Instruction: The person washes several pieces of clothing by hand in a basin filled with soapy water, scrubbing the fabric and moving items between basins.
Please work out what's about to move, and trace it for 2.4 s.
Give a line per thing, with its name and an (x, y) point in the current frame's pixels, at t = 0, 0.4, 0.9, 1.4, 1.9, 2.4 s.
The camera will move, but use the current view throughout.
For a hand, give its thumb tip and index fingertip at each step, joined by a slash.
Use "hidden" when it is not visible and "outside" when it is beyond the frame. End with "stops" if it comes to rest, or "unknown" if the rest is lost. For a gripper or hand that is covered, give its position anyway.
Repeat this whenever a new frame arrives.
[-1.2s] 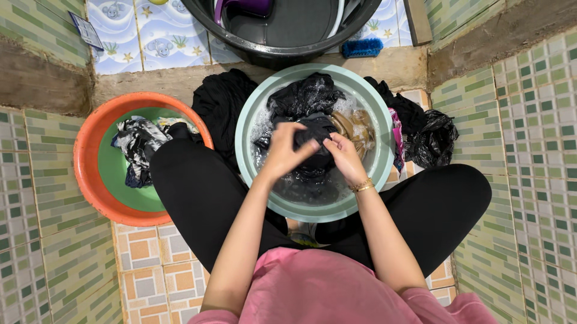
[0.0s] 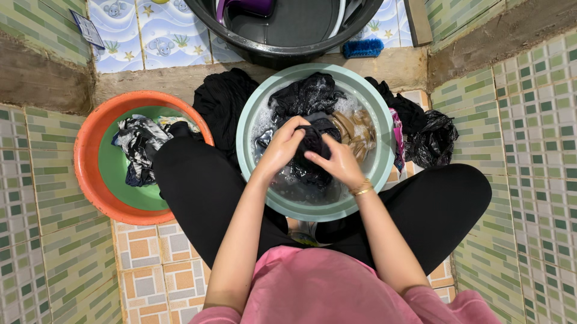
dark navy garment with grey waistband: (309, 151) (313, 146) (315, 147) (304, 149) (303, 150) (295, 143)
left hand: (304, 132)/(307, 129) (286, 130)/(284, 124) (286, 122)/(286, 120) (285, 149)/(283, 147) (297, 149)/(295, 137) (269, 132)/(273, 120)
right hand: (312, 153)/(319, 140) (330, 148)/(330, 136) (352, 142)/(349, 133) (322, 147)/(322, 142) (325, 135)/(317, 135) (340, 128)/(344, 130)

